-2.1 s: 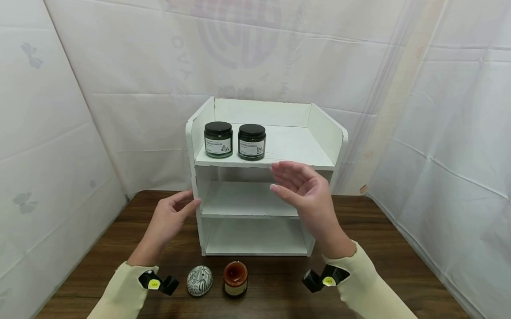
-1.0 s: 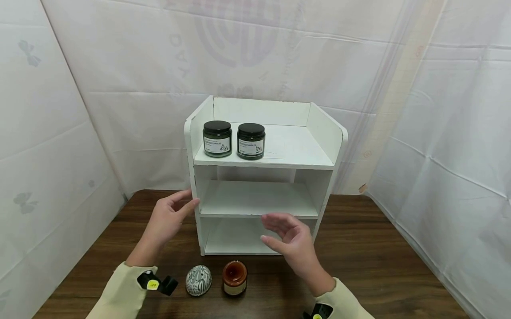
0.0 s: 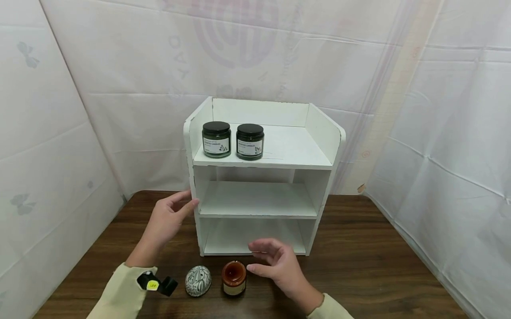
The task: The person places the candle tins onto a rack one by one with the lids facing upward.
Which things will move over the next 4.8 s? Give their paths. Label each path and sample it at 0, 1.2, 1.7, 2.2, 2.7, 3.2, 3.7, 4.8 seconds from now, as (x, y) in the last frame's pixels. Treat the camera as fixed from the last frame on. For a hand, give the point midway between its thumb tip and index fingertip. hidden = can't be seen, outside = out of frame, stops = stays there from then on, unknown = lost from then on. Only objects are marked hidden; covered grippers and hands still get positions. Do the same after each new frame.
right hand: (244, 256) (229, 274) (225, 275) (223, 278) (223, 278) (222, 280) (224, 277) (227, 272)

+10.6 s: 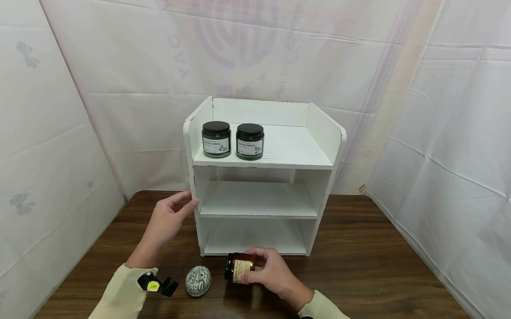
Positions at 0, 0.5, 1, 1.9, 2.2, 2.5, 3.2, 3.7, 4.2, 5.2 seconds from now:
amber candle jar with black lid: (240, 269) (241, 267) (242, 265) (244, 260) stops
right hand: (232, 268) (233, 268) (234, 265) (236, 264) (235, 264) (235, 262) stops

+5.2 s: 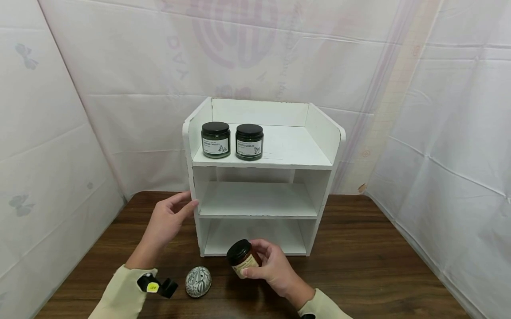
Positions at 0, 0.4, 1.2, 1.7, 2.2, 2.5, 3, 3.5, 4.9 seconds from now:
amber candle jar with black lid: (244, 258) (244, 257) (244, 256) (247, 253) (248, 253) (248, 253) (250, 252) (253, 252) (259, 244)
right hand: (235, 259) (236, 259) (236, 258) (238, 255) (239, 254) (240, 255) (241, 253) (243, 252) (250, 245)

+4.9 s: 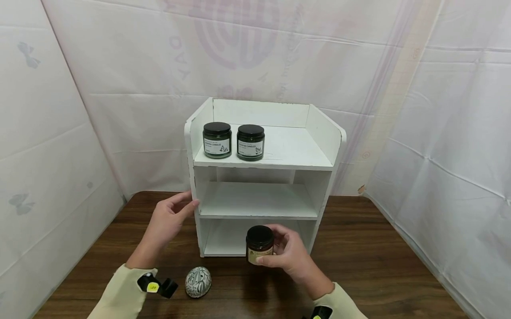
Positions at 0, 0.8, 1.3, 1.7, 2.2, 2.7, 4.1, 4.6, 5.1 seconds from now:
amber candle jar with black lid: (259, 245) (264, 240) (268, 234) (270, 230) (274, 223) (275, 219) (277, 207) (278, 202) (279, 197)
right hand: (250, 245) (255, 238) (259, 232) (261, 229) (265, 223) (266, 219) (268, 206) (270, 201) (270, 196)

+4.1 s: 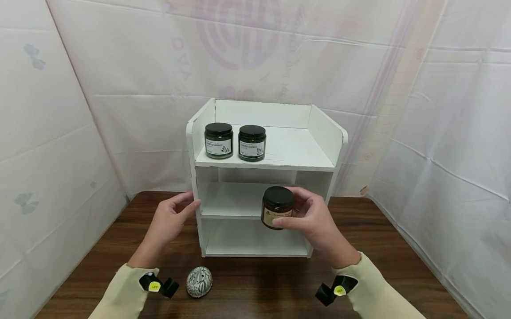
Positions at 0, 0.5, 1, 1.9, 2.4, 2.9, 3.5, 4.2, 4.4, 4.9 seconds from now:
amber candle jar with black lid: (278, 207) (279, 203) (280, 198) (281, 183) (282, 175) (284, 167) (286, 157) (286, 150) (287, 146) (285, 142)
right hand: (269, 207) (271, 202) (271, 196) (272, 182) (273, 175) (275, 166) (277, 156) (278, 148) (278, 145) (276, 141)

